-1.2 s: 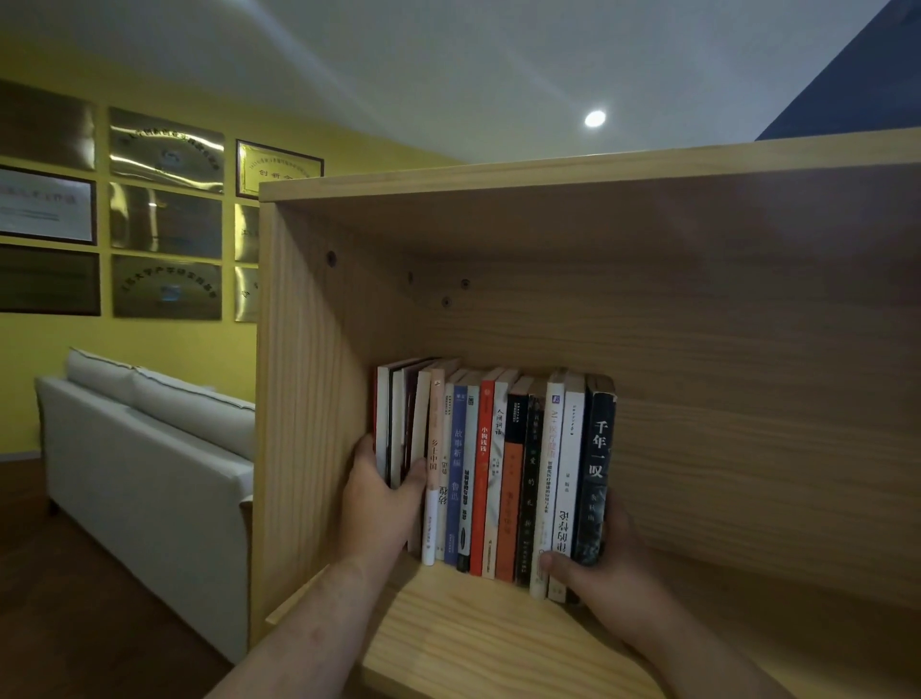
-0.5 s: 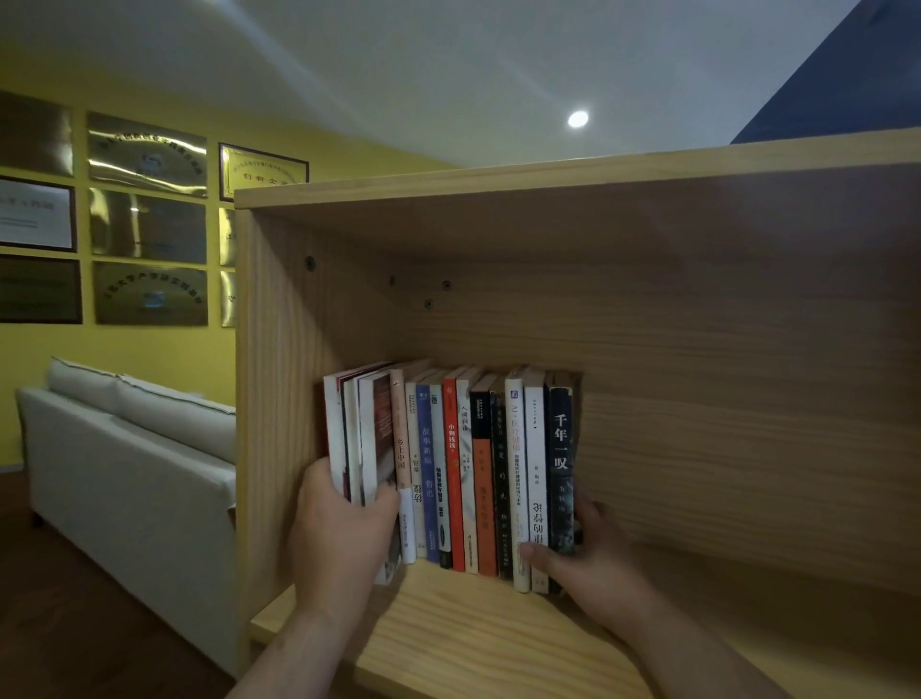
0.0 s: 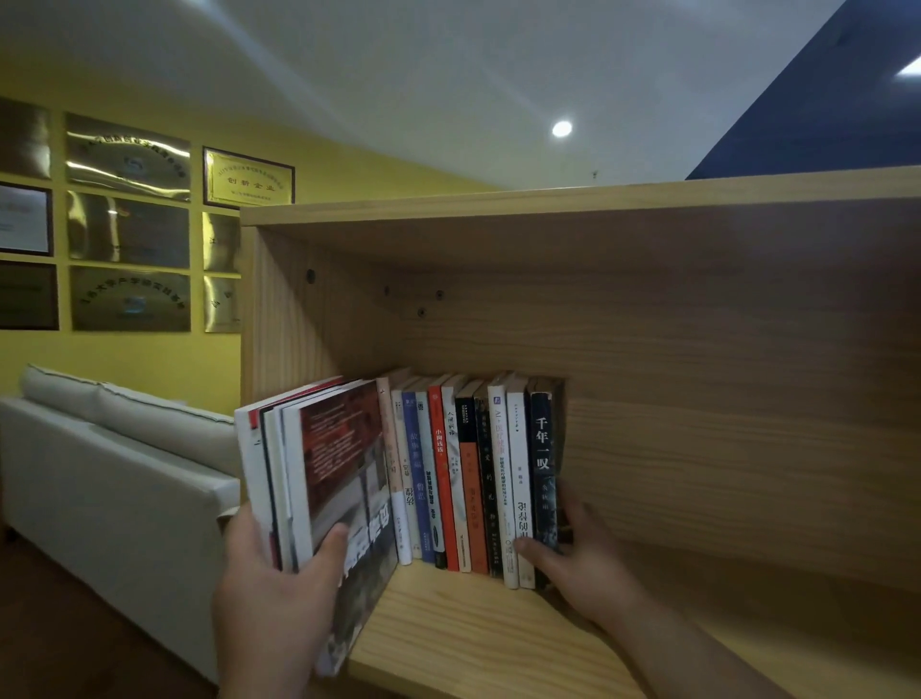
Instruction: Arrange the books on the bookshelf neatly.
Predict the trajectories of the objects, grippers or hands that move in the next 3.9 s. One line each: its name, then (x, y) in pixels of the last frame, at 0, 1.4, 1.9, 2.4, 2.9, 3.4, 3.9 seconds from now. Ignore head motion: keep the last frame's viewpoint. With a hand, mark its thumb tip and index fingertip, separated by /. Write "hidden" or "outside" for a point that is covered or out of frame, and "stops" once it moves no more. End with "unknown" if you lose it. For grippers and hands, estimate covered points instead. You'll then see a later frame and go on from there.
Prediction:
bunch of three paperbacks (red, blue-white, grey): (317, 512) (642, 531) (714, 564) (599, 493) (560, 499) (555, 508) (548, 502)
row of assorted paperbacks: (468, 476) (454, 468) (454, 468) (454, 468) (454, 468) (454, 468) (444, 474)
left hand: (346, 524)/(300, 506) (513, 452)/(549, 484) (666, 583)/(641, 481) (581, 560)/(569, 555) (597, 595)/(540, 540) (505, 519)/(459, 486) (414, 472)/(402, 454)
right hand: (511, 544)/(540, 472) (731, 602)/(718, 499) (716, 584)/(671, 507) (649, 517)/(644, 545) (590, 522)/(587, 494) (572, 535)/(576, 519) (546, 574)/(554, 504)

